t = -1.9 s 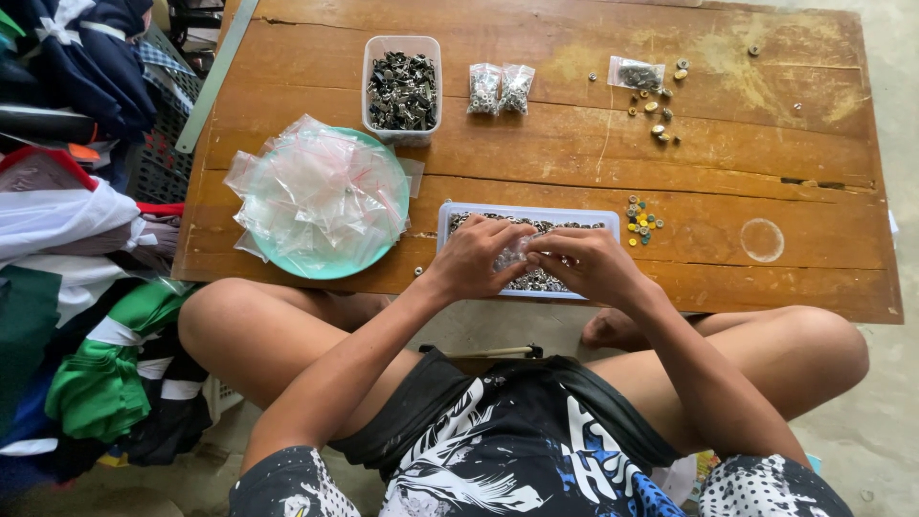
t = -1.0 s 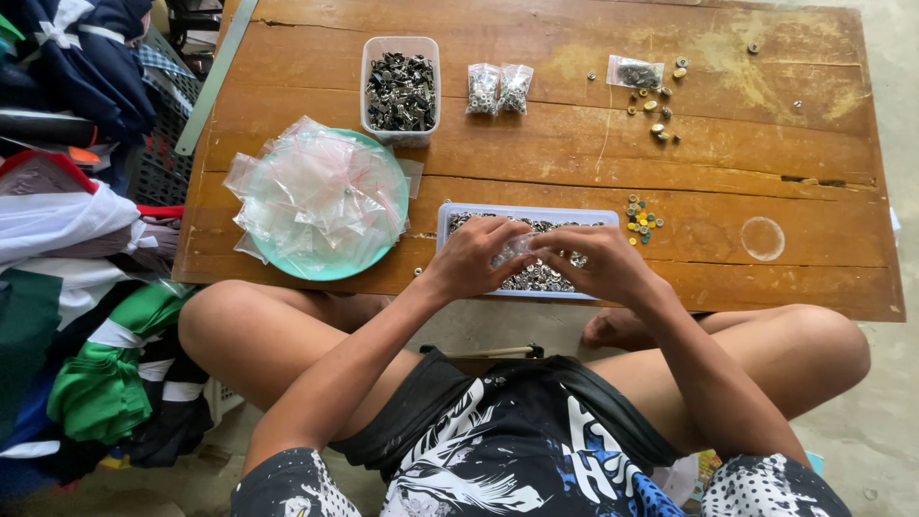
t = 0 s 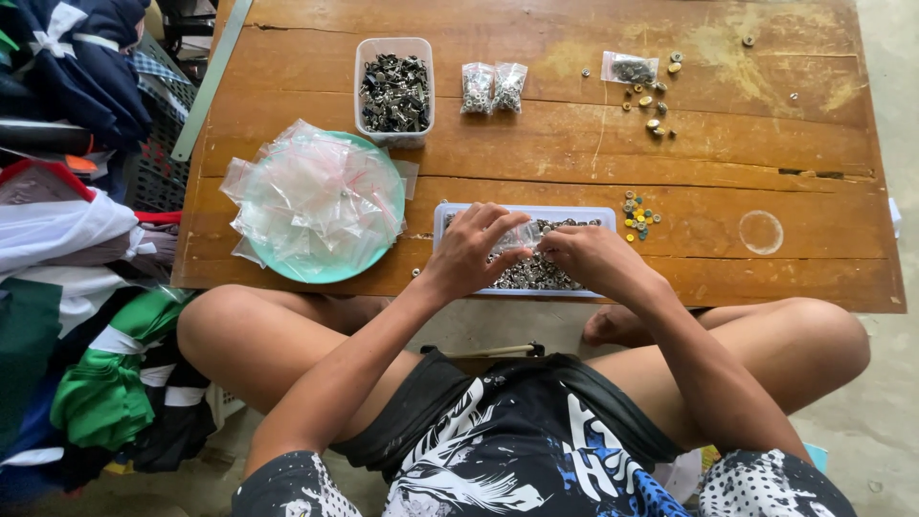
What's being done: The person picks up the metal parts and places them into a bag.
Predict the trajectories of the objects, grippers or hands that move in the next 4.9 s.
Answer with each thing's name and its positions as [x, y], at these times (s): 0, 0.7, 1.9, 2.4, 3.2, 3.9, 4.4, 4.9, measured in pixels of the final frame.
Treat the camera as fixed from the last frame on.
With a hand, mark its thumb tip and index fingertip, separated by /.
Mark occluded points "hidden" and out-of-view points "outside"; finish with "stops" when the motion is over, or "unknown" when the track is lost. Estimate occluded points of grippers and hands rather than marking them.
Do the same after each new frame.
right hand: [550, 255]/[545, 254] [550, 257]/[545, 252] [552, 246]/[549, 245] [551, 233]/[546, 222] [555, 233]/[537, 227] [553, 230]/[544, 217] [550, 256]/[546, 249] [550, 249]/[542, 241]

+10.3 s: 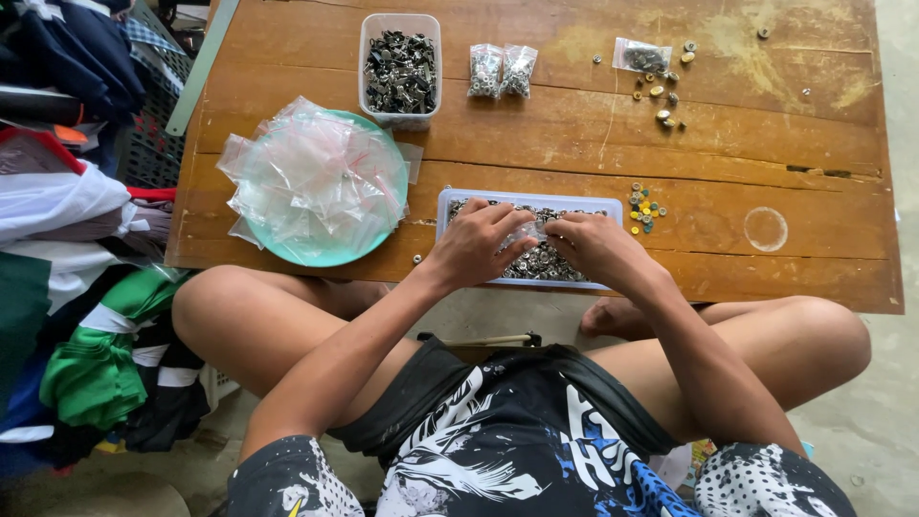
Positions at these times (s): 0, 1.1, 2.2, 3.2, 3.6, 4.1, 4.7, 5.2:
left hand: [533, 241]/[535, 218] [533, 242]/[536, 218] [535, 247]/[534, 220] [533, 261]/[527, 253] [535, 257]/[532, 252] [528, 262]/[532, 253] [537, 265]/[536, 229] [536, 258]/[524, 226]

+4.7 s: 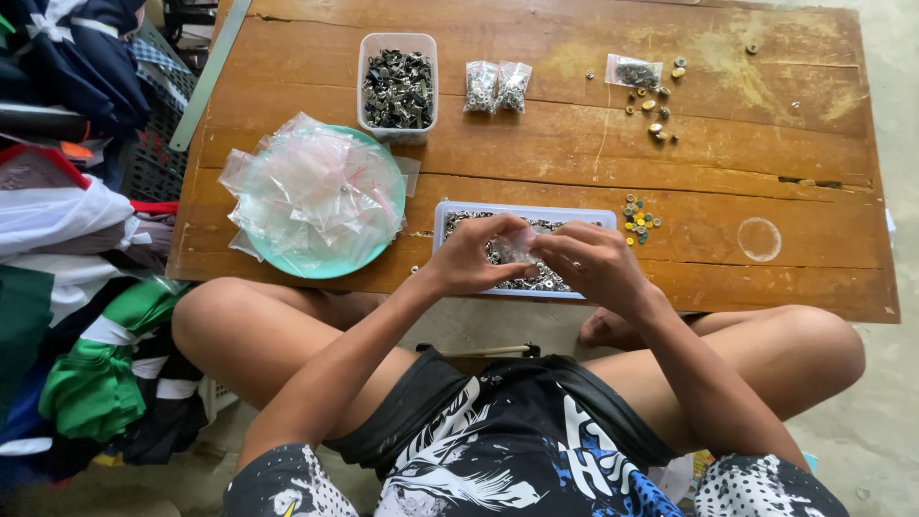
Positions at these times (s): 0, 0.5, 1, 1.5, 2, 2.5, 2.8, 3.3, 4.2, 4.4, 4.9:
small clear plastic zip bag: [515, 246] [505, 239] [500, 232] [503, 237] [507, 242] [517, 255] [516, 256] [501, 234] stops
left hand: [535, 271]/[533, 235] [534, 264]/[522, 233] [530, 251]/[516, 224] [531, 254]/[517, 230] [534, 258]/[524, 233] [537, 273]/[531, 240] [537, 274]/[536, 240] [529, 254]/[529, 219] stops
right hand: [545, 248]/[531, 244] [552, 235]/[545, 226] [531, 266]/[526, 261] [546, 249]/[532, 248] [553, 229]/[540, 221] [546, 242]/[532, 238] [547, 238]/[535, 232] [548, 236]/[539, 221] [555, 241]/[540, 230] [558, 238]/[543, 230] [557, 235]/[544, 220]

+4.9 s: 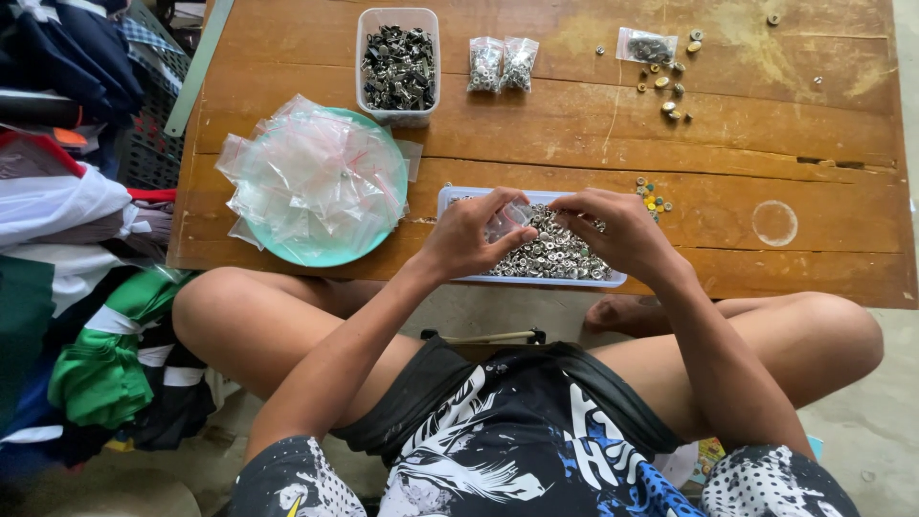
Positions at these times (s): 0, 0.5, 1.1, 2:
left hand: [533, 236]/[527, 204] [544, 253]/[542, 216] [542, 254]/[539, 220] [537, 249]/[530, 205]
right hand: [563, 222]/[549, 206] [554, 228]/[540, 201] [550, 231]/[533, 205] [547, 241]/[538, 234]

